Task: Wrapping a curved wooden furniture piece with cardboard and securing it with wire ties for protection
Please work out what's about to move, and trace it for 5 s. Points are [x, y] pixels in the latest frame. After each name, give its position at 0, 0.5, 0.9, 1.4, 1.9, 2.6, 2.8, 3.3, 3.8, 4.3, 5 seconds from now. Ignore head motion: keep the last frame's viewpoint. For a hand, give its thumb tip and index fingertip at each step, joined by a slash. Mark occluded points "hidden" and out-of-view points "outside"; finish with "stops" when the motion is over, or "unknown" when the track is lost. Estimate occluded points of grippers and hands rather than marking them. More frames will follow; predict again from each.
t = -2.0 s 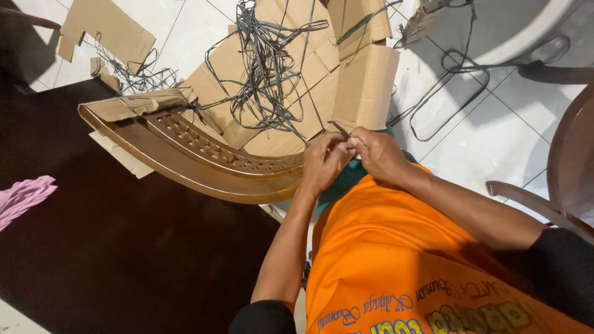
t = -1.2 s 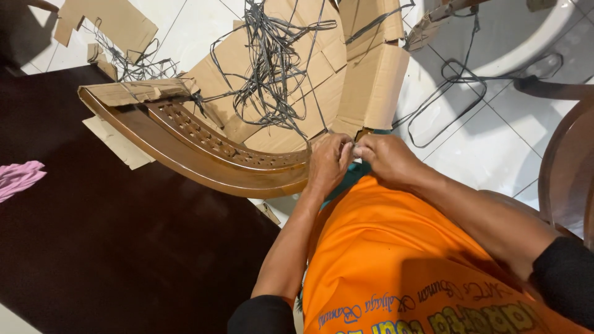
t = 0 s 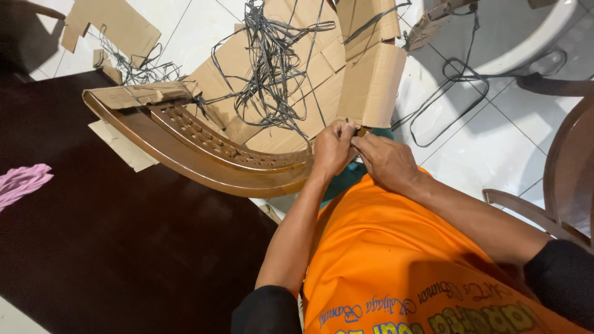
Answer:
short dark plastic tie: [354, 133] [351, 142] [359, 143] [349, 144] [349, 141] [334, 135] stops
dark plastic twine strand: hidden hidden hidden hidden hidden hidden hidden hidden hidden [287, 88] [252, 41]
left hand: [353, 125]/[350, 137] [365, 163]/[358, 152] [344, 142]/[342, 150] [330, 138]/[327, 147] [335, 135]/[331, 145] [365, 156]/[347, 127] [363, 155]/[349, 126] [354, 166]/[342, 134] [235, 174]/[209, 166] [237, 169]/[211, 163] [235, 174]/[212, 167]
right hand: [357, 149]/[357, 149] [361, 145]/[361, 150] [368, 143]/[370, 145] [380, 148]/[380, 167] [380, 136]/[385, 138] [411, 90]/[430, 83] [357, 81]/[405, 51] [375, 76]/[403, 49] [354, 71]/[379, 83] [283, 83]/[289, 83] [264, 31]/[259, 42]

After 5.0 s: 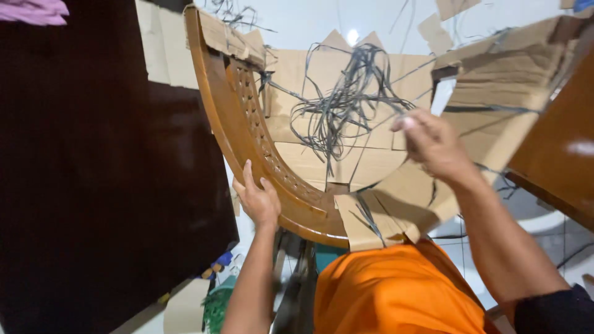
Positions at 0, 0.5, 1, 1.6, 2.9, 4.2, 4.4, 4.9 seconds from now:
dark plastic twine strand: [390, 119] [456, 212] [495, 196] [464, 232] [444, 215] [424, 218] [420, 220] [418, 221]
left hand: [261, 181]/[248, 162] [416, 214]/[413, 166] [327, 123]/[323, 142] [449, 245]/[489, 210] [396, 197]/[393, 197] [436, 170]/[413, 171] [432, 166]/[412, 166] [419, 167]/[401, 166]
right hand: [407, 123]/[394, 124] [502, 238]/[471, 238] outside [482, 246]/[473, 259] [507, 240]/[493, 244] [445, 253]/[438, 259] [445, 251]/[439, 257] [467, 244]/[460, 249]

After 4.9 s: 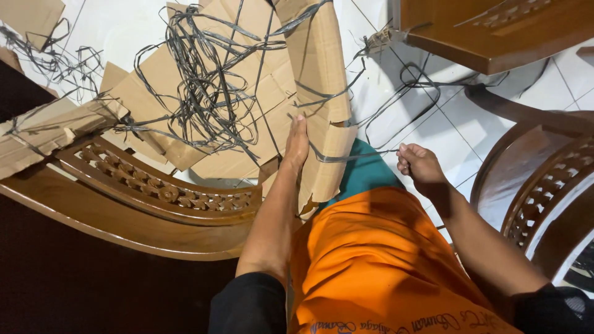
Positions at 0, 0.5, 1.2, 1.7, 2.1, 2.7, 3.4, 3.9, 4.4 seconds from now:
dark plastic twine strand: [342, 159] [335, 167] [291, 181] [298, 182] [330, 162] [334, 158] [340, 152] [321, 160] [339, 156]
left hand: [301, 114]/[295, 116] [302, 108]/[298, 113] [323, 118]/[317, 117] [294, 118]/[290, 112] [350, 176]/[349, 151] [344, 149]/[349, 132] [323, 155]/[318, 155] [313, 165]/[316, 162] [333, 154]/[335, 148]
right hand: [401, 146]/[398, 155] [379, 163]/[381, 173] [329, 148]/[326, 144] [318, 134]/[316, 132] [328, 141]/[321, 143] [337, 141]/[332, 140] [366, 128]/[356, 129] [351, 166]/[344, 168] [345, 159]/[349, 157]

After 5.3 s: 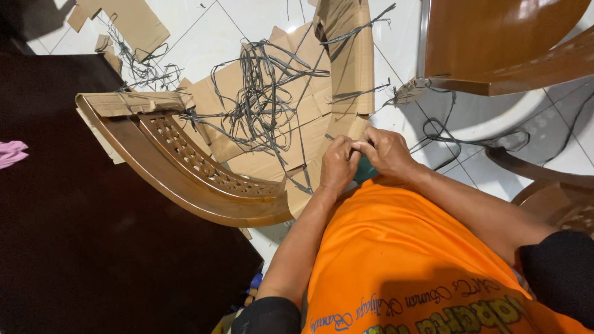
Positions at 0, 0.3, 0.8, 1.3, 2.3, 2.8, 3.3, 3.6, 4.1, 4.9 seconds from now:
dark plastic twine strand: [351, 144] [357, 143] [359, 142] [356, 140] [359, 141] [356, 139] [358, 139] [358, 140] [358, 129] [328, 139]
left hand: [356, 149]/[357, 149] [359, 147]/[360, 145] [359, 145]/[362, 145] [355, 141]/[357, 144] [356, 140]/[358, 145] [355, 141]/[357, 144] [357, 138]/[352, 144] [354, 137]/[351, 143] [358, 149]/[345, 125] [280, 126]/[299, 128]
right hand: [357, 145]/[364, 145] [365, 146]/[358, 129] [365, 140]/[369, 142] [360, 147]/[357, 133] [368, 143]/[363, 138] [360, 139]/[361, 139] [359, 145]/[358, 137] [356, 147]/[361, 141] [379, 129]/[377, 134] [347, 145]/[351, 145]

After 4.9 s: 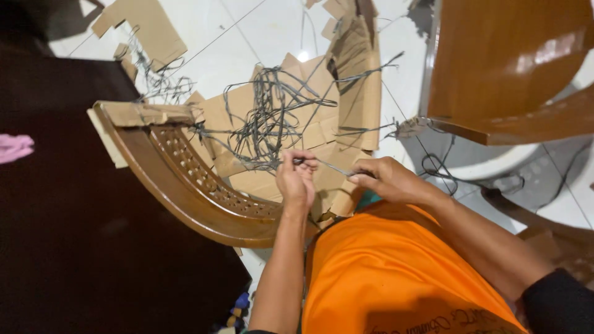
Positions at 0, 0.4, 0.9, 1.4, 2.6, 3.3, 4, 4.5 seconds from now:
dark plastic twine strand: [330, 166] [324, 137] [299, 27] [267, 41] stops
long dark plastic twine strand: hidden hidden hidden hidden [258, 108] [260, 164] [343, 187] [361, 186]
left hand: [287, 152]/[306, 155] [313, 187]/[300, 181] [301, 206]/[289, 198] [232, 214]/[201, 221] [231, 218]/[223, 214] [249, 214]/[242, 201] [281, 154]/[290, 153] [343, 160]/[332, 164]
right hand: [351, 178]/[354, 178] [322, 143]/[332, 140] [271, 31]/[276, 32] [316, 136]/[315, 133] [260, 100]/[270, 100] [266, 166]/[260, 154] [398, 208]/[395, 218] [389, 198]/[388, 210]

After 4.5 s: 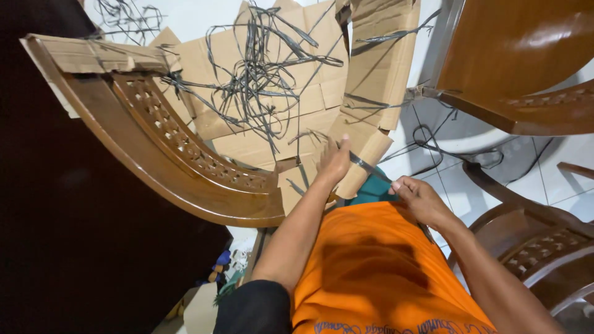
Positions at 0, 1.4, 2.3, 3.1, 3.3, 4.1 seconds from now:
long dark plastic twine strand: [364, 166] [323, 192] [321, 191] [368, 166] [370, 168] [383, 178]
left hand: [346, 135]/[330, 137] [347, 123]/[341, 133] [327, 123]/[325, 122] [374, 179]/[374, 180] [372, 169]/[367, 167] [359, 134]/[369, 147]
right hand: [395, 183]/[391, 195] [366, 144]/[366, 138] [340, 169]/[343, 181] [369, 161]/[358, 174] [365, 168]/[361, 178] [384, 182]/[389, 186]

